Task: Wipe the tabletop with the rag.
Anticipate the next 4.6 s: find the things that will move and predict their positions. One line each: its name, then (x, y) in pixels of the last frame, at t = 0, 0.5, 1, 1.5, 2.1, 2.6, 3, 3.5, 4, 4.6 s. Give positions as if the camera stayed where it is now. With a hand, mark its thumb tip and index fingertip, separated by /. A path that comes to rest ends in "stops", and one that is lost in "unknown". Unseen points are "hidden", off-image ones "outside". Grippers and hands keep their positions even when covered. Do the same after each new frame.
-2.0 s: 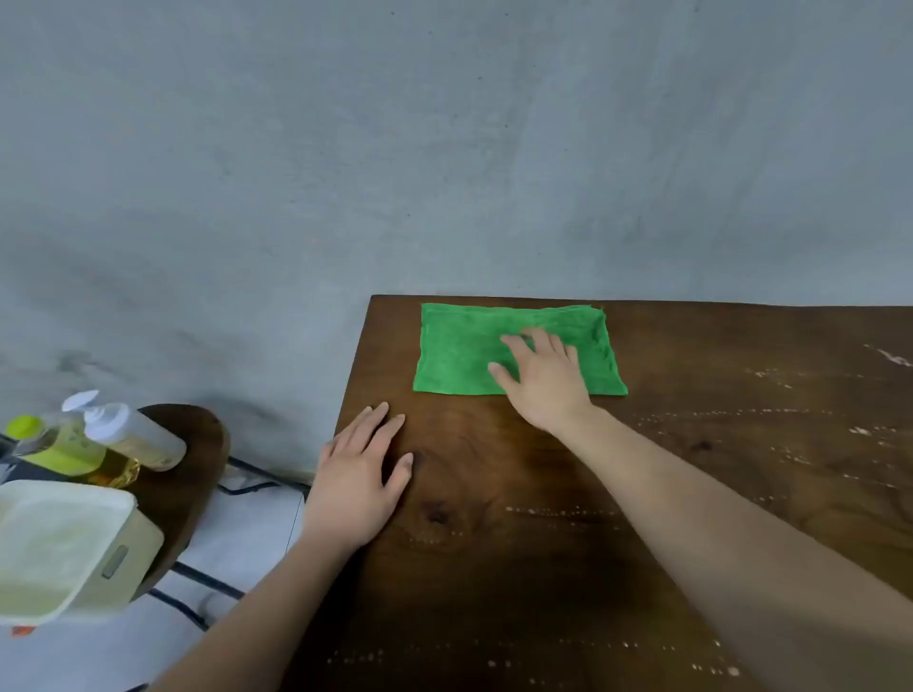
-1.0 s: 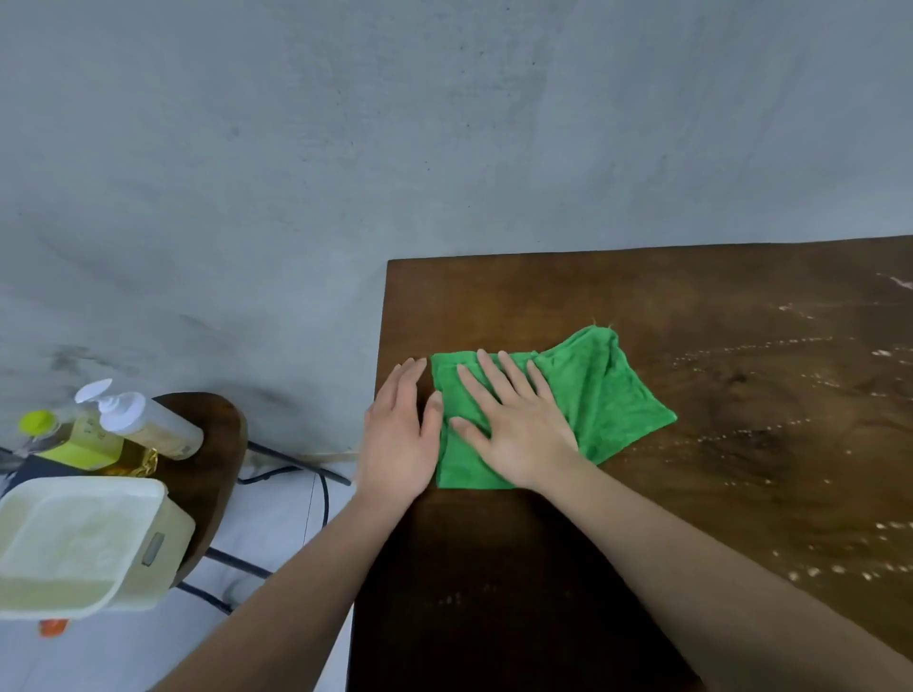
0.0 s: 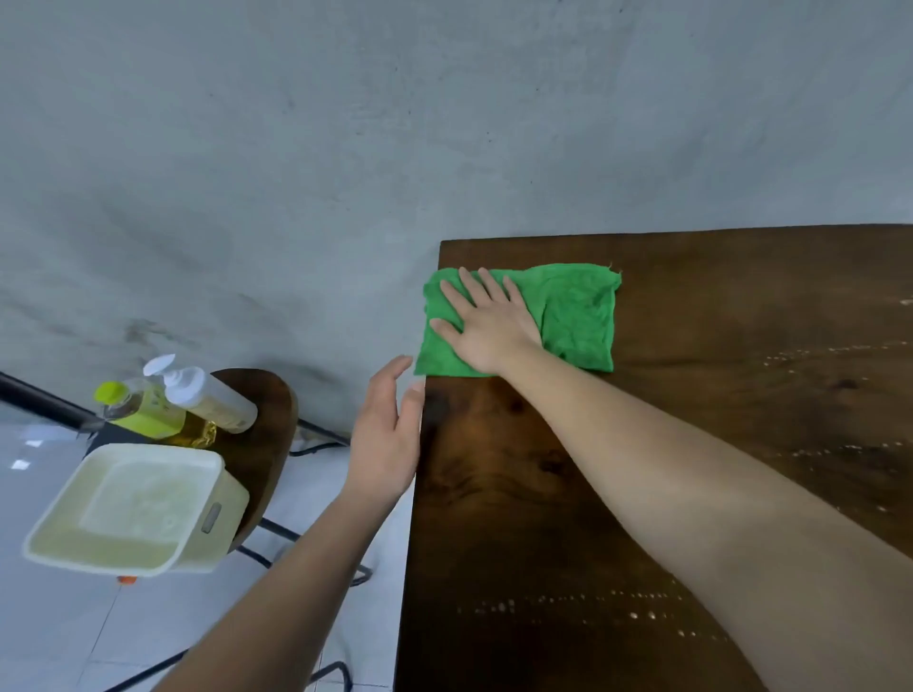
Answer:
green rag: (519, 320) (523, 525) (732, 629) (779, 634) outside outside (786, 546) outside (799, 363) outside
left hand: (413, 381)/(408, 355) (424, 403)/(419, 376) (578, 480)/(545, 433) (612, 504)/(553, 439) (616, 504)/(552, 437) (615, 505)/(551, 435) (608, 502)/(552, 435) (709, 436)/(651, 384) (688, 374)/(641, 341) (695, 372)/(642, 336)
right hand: (435, 313)/(450, 276) (425, 552)/(432, 474) (652, 656)/(632, 551) (675, 633)/(681, 535) (905, 606)/(867, 506) (780, 481)/(798, 415) (697, 551)/(668, 467) outside (701, 358)/(685, 313) (871, 252)/(875, 231)

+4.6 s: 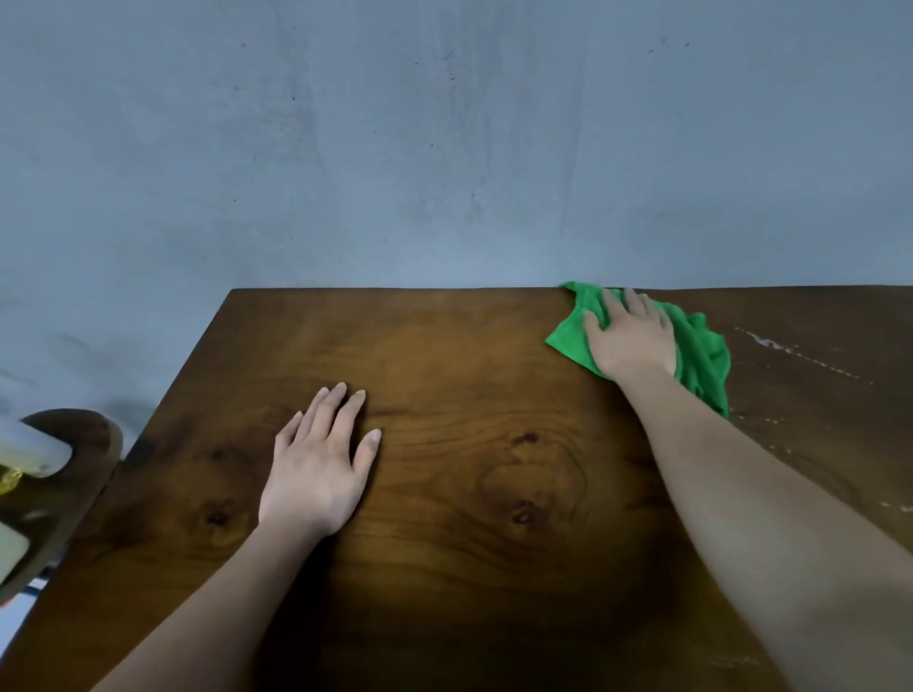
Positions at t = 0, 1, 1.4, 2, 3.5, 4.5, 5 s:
green rag: (646, 344) (535, 343) (638, 409) (564, 667) outside outside outside
left hand: (374, 423)/(359, 387) (375, 424)/(360, 389) (375, 425)/(360, 389) (375, 432)/(359, 396) (733, 556)/(656, 494) (740, 559)/(665, 495) (721, 552)/(661, 493)
right hand: (589, 313)/(608, 294) (478, 340)/(481, 307) (557, 378)/(584, 346) (480, 682)/(478, 579) outside (828, 557)/(828, 486) (900, 576)/(827, 492)

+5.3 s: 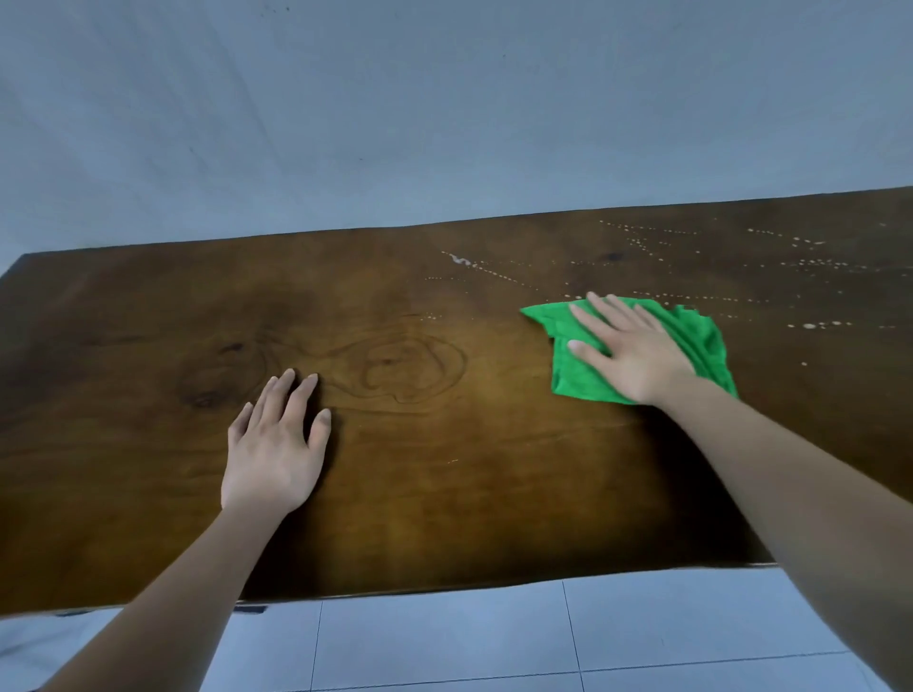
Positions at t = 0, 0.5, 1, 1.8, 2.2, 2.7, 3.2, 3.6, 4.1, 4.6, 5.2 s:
green rag: (638, 352) (591, 349) (426, 354) (585, 275) (421, 289) (551, 250) (528, 319) (470, 447) (501, 494) (689, 434) (910, 380)
left hand: (324, 403)/(307, 371) (324, 403)/(309, 371) (324, 402)/(309, 371) (323, 401)/(309, 370) (323, 400)/(309, 370) (325, 400)/(311, 368) (325, 402)/(309, 369) (323, 405)/(308, 371) (343, 419)/(332, 383) (558, 391)/(530, 356) (664, 369)/(622, 339)
right hand: (569, 337)/(573, 300) (501, 309)/(537, 283) (355, 367)/(352, 328) (509, 242)/(540, 224) (338, 299)/(347, 267) (504, 239)/(523, 219) (454, 312)/(475, 279) (383, 449)/(403, 393) (438, 495)/(451, 432) (641, 435)/(622, 381) (862, 371)/(834, 328)

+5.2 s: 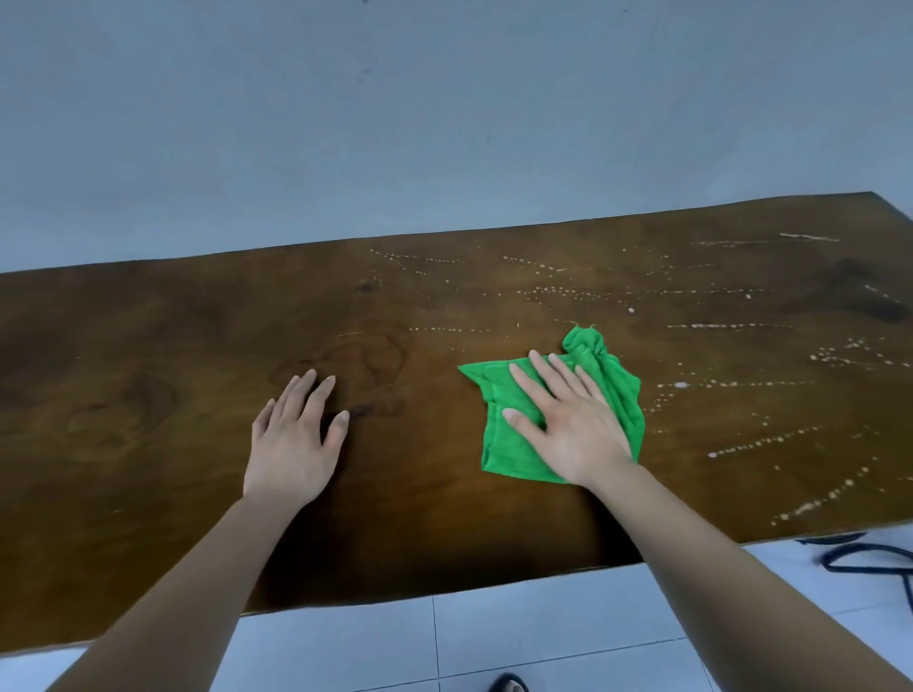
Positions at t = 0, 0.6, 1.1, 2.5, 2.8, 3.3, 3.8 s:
green rag: (558, 410) (469, 508) (637, 480) (616, 317) (605, 326) (391, 338) (565, 264)
right hand: (509, 404)/(515, 359) (370, 516)/(390, 451) (576, 479)/(573, 422) (567, 296)/(584, 272) (528, 286)/(560, 267) (318, 352)/(315, 322) (521, 249)/(539, 231)

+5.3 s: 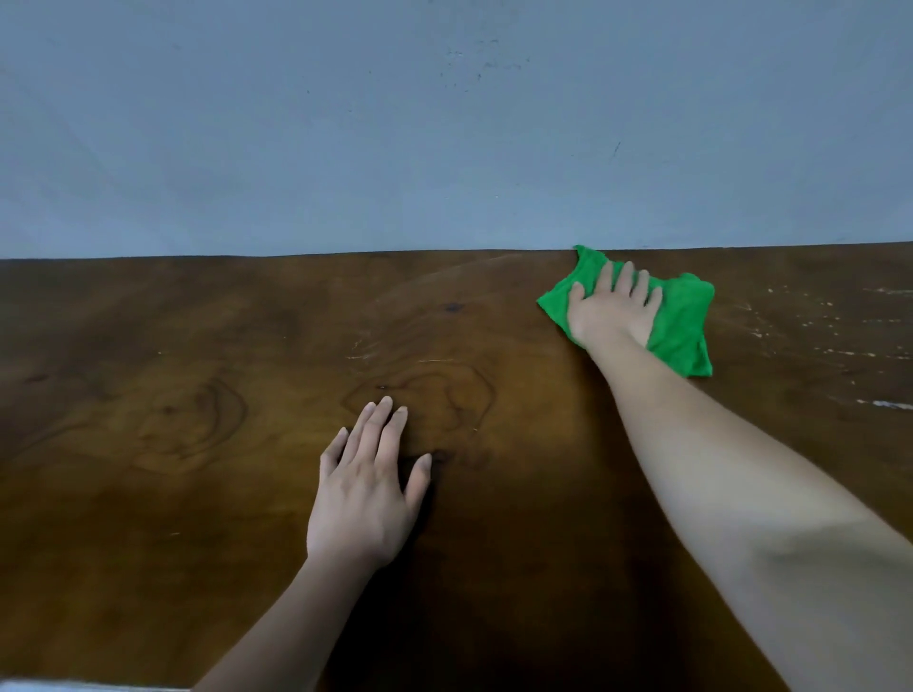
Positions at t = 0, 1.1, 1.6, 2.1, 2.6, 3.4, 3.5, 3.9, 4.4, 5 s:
green rag: (633, 314) (622, 304) (653, 421) (710, 580) outside outside outside outside outside outside
left hand: (428, 449)/(402, 403) (429, 448)/(403, 401) (430, 455)/(407, 406) (564, 534)/(521, 464) (832, 557)/(755, 487) (859, 561)/(767, 487) (858, 560)/(763, 485) (869, 564)/(763, 485) (871, 565)/(763, 486) (858, 560)/(762, 486)
right hand: (578, 284)/(610, 264) (576, 282)/(601, 257) (580, 397)/(609, 357) (646, 571)/(642, 489) outside outside outside outside outside (896, 587)/(822, 503)

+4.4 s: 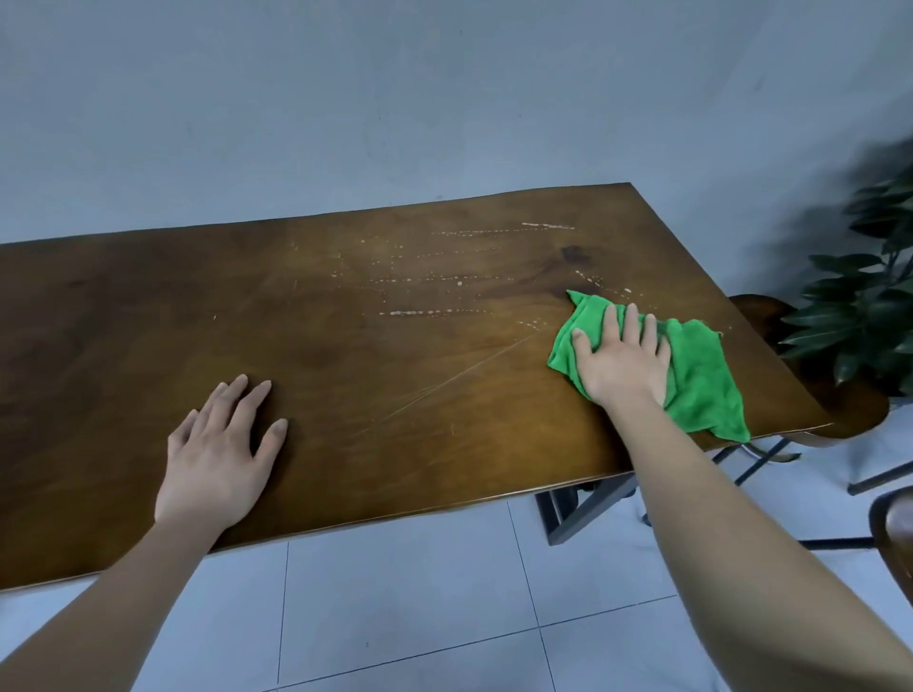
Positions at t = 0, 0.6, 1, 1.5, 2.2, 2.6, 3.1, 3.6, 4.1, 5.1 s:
green rag: (649, 367) (386, 399) (531, 299) (460, 304) (478, 254) (479, 258) (304, 302) (419, 233) (272, 292) (365, 430)
right hand: (579, 327)/(613, 306) (307, 429)/(299, 385) (479, 291)/(484, 265) (376, 283)/(404, 256) (437, 244)/(448, 224) (403, 236)/(429, 218) (237, 324)/(228, 295) (380, 219)/(406, 203) (186, 325)/(184, 294) (298, 454)/(298, 407)

